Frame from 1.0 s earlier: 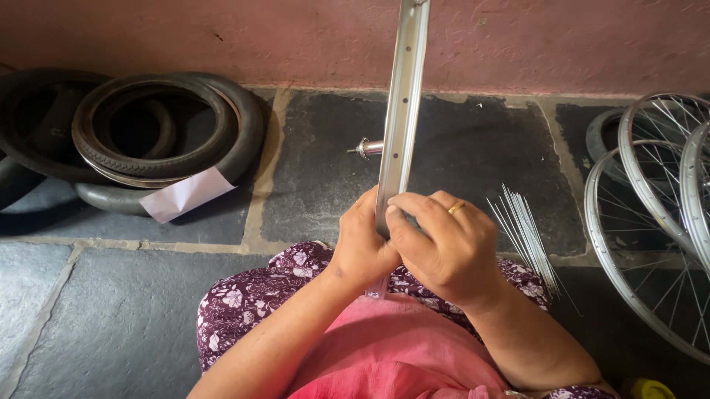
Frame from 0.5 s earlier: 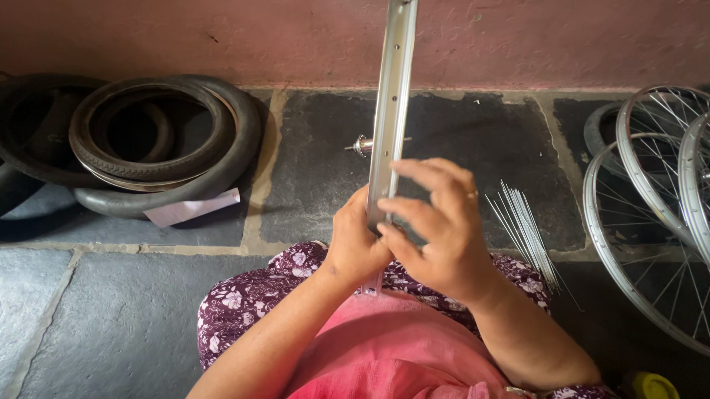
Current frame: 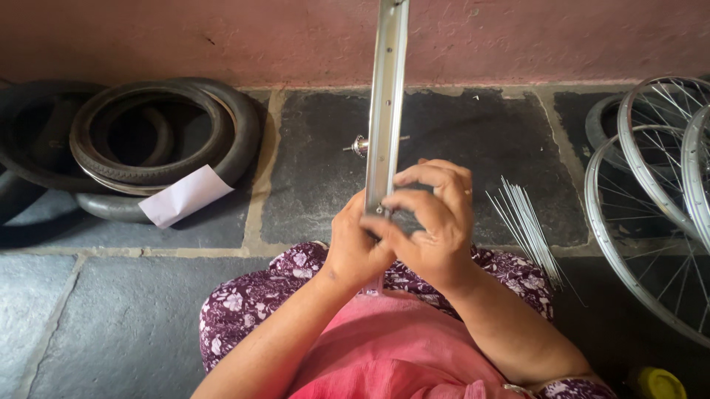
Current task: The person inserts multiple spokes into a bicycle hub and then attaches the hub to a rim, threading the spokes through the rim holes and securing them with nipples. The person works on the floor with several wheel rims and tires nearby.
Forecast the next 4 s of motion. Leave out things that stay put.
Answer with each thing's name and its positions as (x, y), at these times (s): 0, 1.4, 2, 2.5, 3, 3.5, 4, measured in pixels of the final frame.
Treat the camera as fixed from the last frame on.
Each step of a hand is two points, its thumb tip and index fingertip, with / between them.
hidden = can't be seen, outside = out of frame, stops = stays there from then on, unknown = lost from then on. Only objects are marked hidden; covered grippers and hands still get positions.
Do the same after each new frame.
silver bicycle rim with hub and spokes: (385, 131) (378, 126) (377, 124) (368, 141) (372, 132) (383, 107) (383, 137)
left hand: (395, 224)/(393, 194) (392, 228)/(384, 205) (390, 228)/(383, 201) (367, 246)/(374, 205) (372, 224)/(376, 180) (378, 200)/(361, 185) (391, 205)/(367, 176)
right hand: (373, 220)/(391, 199) (368, 218)/(374, 209) (368, 226)/(371, 210) (407, 156)/(411, 156) (380, 171)/(388, 177) (390, 183)/(384, 188) (406, 185)/(402, 192)

